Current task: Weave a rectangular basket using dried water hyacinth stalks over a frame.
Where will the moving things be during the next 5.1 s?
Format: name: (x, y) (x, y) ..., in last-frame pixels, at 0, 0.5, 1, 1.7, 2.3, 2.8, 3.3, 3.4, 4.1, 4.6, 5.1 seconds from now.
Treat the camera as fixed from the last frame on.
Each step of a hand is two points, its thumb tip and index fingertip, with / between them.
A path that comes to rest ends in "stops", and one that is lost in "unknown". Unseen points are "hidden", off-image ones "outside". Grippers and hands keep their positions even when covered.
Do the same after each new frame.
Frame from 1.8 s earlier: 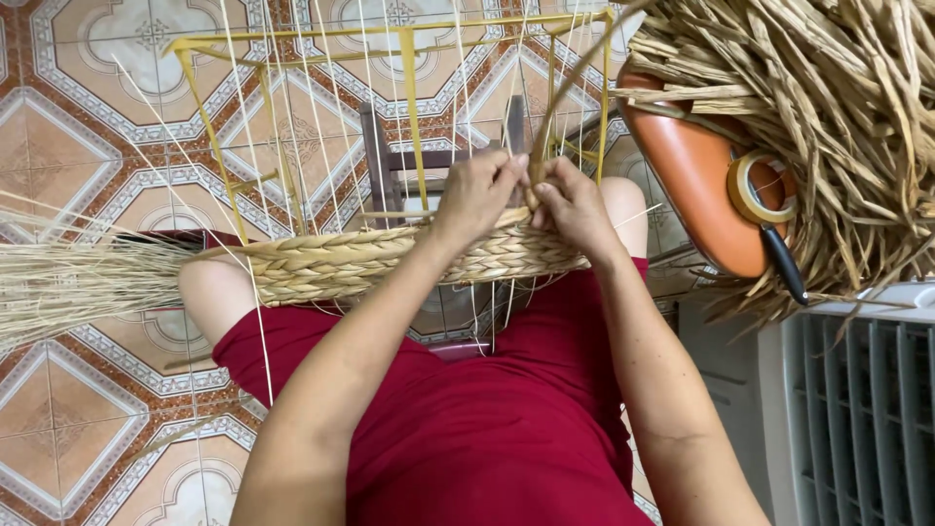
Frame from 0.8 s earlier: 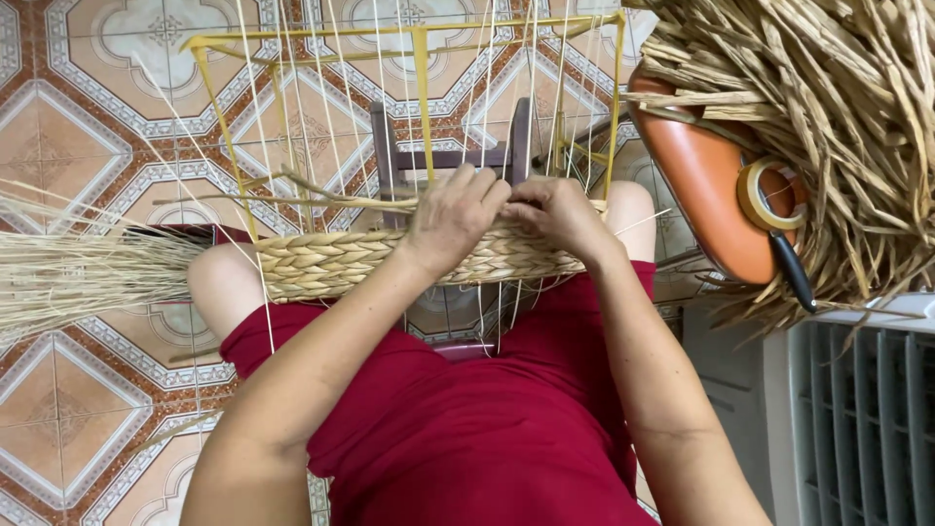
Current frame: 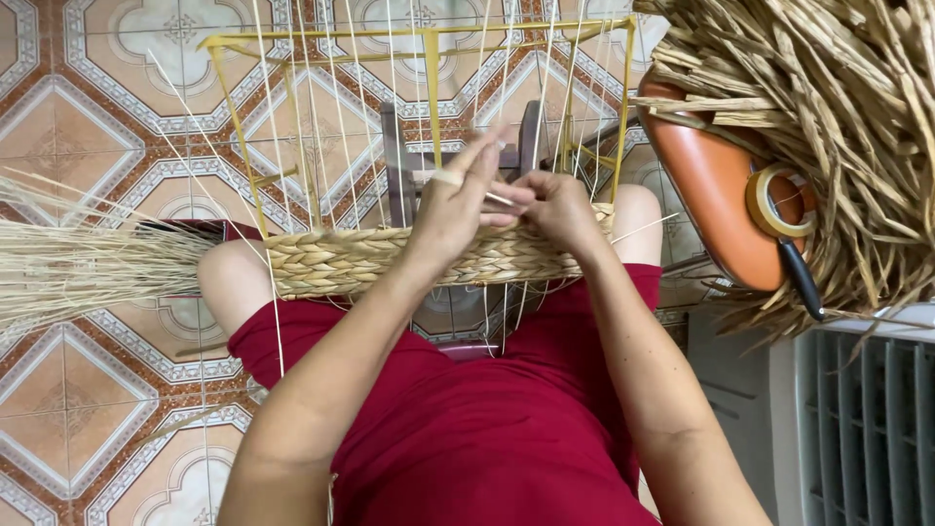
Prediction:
dried water hyacinth weaving strand: (467, 186) (313, 222) (322, 244) (341, 294) (329, 307) (329, 160) (490, 152) (398, 117) (262, 291) (273, 293) (371, 341)
left hand: (491, 147)/(503, 128) (472, 219)/(468, 211) (467, 234)/(467, 211) (491, 179)/(490, 196) (457, 235)/(460, 218) (480, 212)/(462, 186) (473, 172)/(477, 179) (447, 165)/(464, 186) (440, 231)/(446, 214) (463, 207)/(451, 208) (437, 177)/(416, 145)
right hand: (518, 205)/(512, 201) (518, 197)/(521, 192) (491, 221)/(489, 204) (499, 199)/(496, 199) (499, 192)/(501, 187) (477, 204)/(484, 196) (490, 197)/(486, 196) (479, 198)/(477, 199) (477, 195)/(477, 188) (459, 198)/(463, 195) (453, 202)/(450, 199)

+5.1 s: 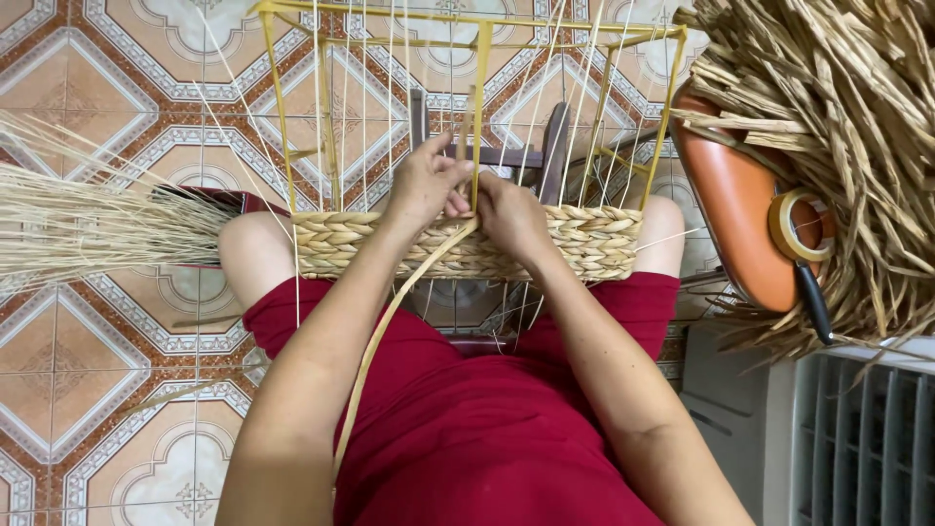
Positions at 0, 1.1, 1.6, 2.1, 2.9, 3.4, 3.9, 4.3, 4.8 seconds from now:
dried water hyacinth weaving strand: (383, 324) (331, 274) (431, 200) (425, 136) (305, 200) (296, 213) (296, 265) (414, 230) (366, 276)
left hand: (465, 165)/(446, 131) (440, 206)/(449, 196) (449, 208)/(447, 185) (448, 202)/(447, 193) (428, 224)/(433, 202) (439, 193)/(425, 198) (430, 196)/(434, 183) (407, 218)/(393, 209) (366, 233)/(359, 223)
right hand: (478, 192)/(475, 188) (503, 173)/(495, 165) (474, 208)/(467, 178) (469, 195)/(473, 185) (476, 182)/(466, 165) (449, 191)/(453, 186) (444, 200)/(440, 201) (445, 194)/(447, 194) (658, 153)/(651, 149)

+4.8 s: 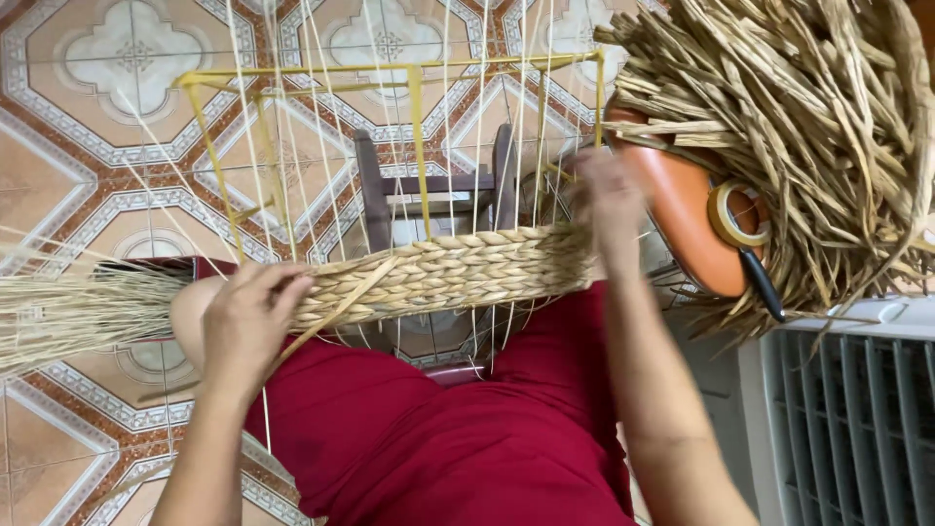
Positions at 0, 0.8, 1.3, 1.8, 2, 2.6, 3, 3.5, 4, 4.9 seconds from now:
dried water hyacinth weaving strand: (324, 319) (345, 288) (286, 341) stops
long dried water hyacinth stalk with curled tip: hidden (744, 166) (544, 249) (502, 284) (487, 284) (453, 289) (455, 290) (373, 311) (308, 302) (187, 285)
left hand: (312, 280)/(303, 272) (335, 268)/(338, 256) (535, 251)/(549, 245) (506, 283)/(504, 277) (477, 287)/(471, 278) (415, 245)/(424, 244) (418, 248)/(430, 230) (223, 229)/(245, 225) (25, 300)/(52, 298) (396, 248)/(387, 243)
right hand: (584, 164)/(578, 160) (758, 179)/(759, 181) (539, 309)/(542, 303) (524, 285)/(526, 265) (490, 274)/(493, 266) (462, 314)/(464, 288) (461, 310)/(463, 284) (404, 343)/(393, 323) (418, 251)/(407, 236) (419, 265)/(423, 261)

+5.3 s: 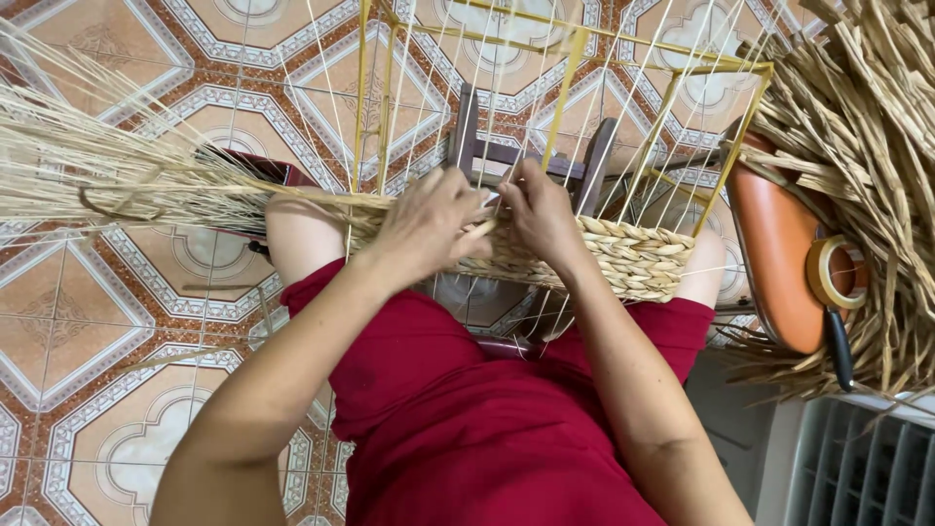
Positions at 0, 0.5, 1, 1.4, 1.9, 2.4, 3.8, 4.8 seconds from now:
dried water hyacinth weaving strand: (475, 229) (447, 200) (471, 79) (334, 194) (324, 194) (298, 168) (359, 222) hidden
long dried water hyacinth stalk with curled tip: (285, 190) (276, 208) (283, 204) (283, 215) (272, 191) (260, 166) (313, 171) (270, 182)
left hand: (481, 240)/(481, 206) (443, 206)/(436, 187) (485, 155)/(485, 163) (437, 204)/(434, 197) (442, 208)/(449, 194) (451, 213)/(436, 184) (248, 137)/(126, 125) (430, 200)/(422, 188)
right hand: (502, 186)/(512, 187) (475, 213)/(478, 197) (494, 191)/(494, 189) (478, 207)/(469, 196) (479, 194)/(484, 187) (454, 202)/(457, 192) (448, 188)/(456, 186) (442, 201)/(441, 187)

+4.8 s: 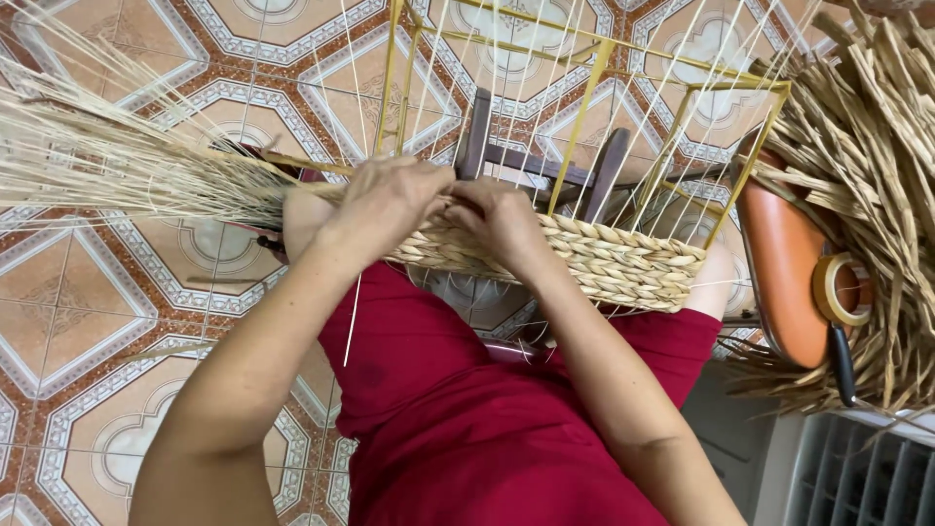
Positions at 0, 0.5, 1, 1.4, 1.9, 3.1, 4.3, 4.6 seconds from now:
long dried water hyacinth stalk with curled tip: (285, 175) (278, 179) (273, 176) (321, 192) (326, 201) (307, 191) stops
long golden dried water hyacinth stalk: hidden hidden hidden hidden (882, 221) (556, 312) (267, 246) (139, 144)
left hand: (443, 199)/(436, 187) (458, 171)/(453, 170) (397, 206)/(376, 194) (304, 196)/(296, 183) (284, 190)/(273, 167) (566, 277)/(574, 267) outside/(8, 134) outside
right hand: (455, 201)/(454, 186) (466, 185)/(468, 177) (445, 195)/(443, 187) (577, 177)/(572, 167) (863, 222)/(887, 211) (572, 253)/(575, 225) (454, 324)/(440, 317) (486, 213)/(475, 192)

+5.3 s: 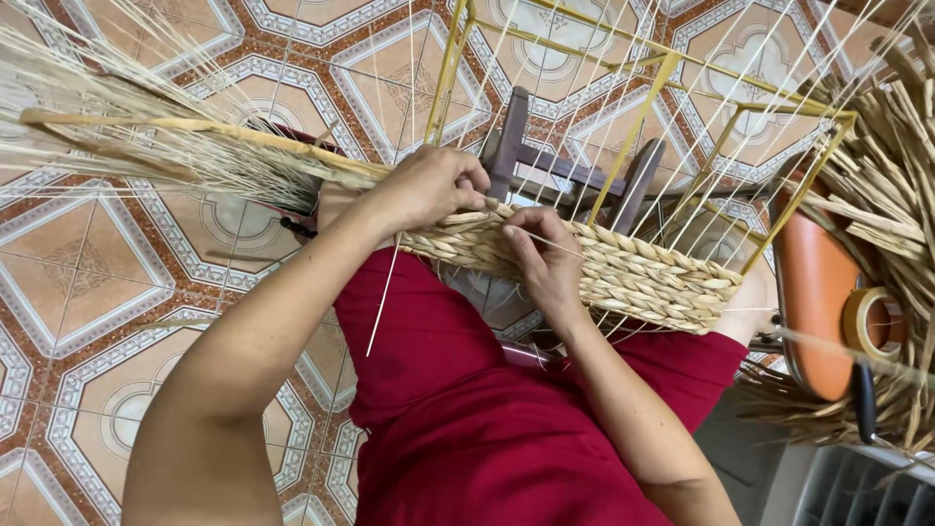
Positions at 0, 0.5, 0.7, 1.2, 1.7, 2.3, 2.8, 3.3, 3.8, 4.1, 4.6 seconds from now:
long dried water hyacinth stalk with curled tip: (329, 175) (325, 181) (325, 180) (317, 206) (370, 189) (413, 195) (401, 203) (294, 199) (273, 138) (307, 85) (291, 116)
long golden dried water hyacinth stalk: (256, 137) (260, 149) (260, 148) (259, 165) (181, 140) (246, 142) (239, 185) (234, 165) (266, 111) (314, 24) (210, 20)
left hand: (483, 202)/(480, 194) (477, 211)/(468, 202) (466, 253)/(455, 204) (450, 192)/(460, 190) (401, 137)/(381, 106) (418, 72)/(459, 98) (399, 184)/(384, 190) (430, 188)/(434, 183) (425, 182)/(420, 155) (431, 173)/(431, 186) (362, 57)/(400, 32)
right hand: (508, 229)/(512, 226) (501, 179)/(509, 180) (495, 168)/(503, 168) (518, 159)/(516, 165) (463, 182)/(468, 186) (473, 179)/(471, 180) (458, 180)/(466, 183) (464, 178)/(472, 177) (445, 187)/(446, 182) (452, 169)/(460, 169) (450, 179)/(448, 186)

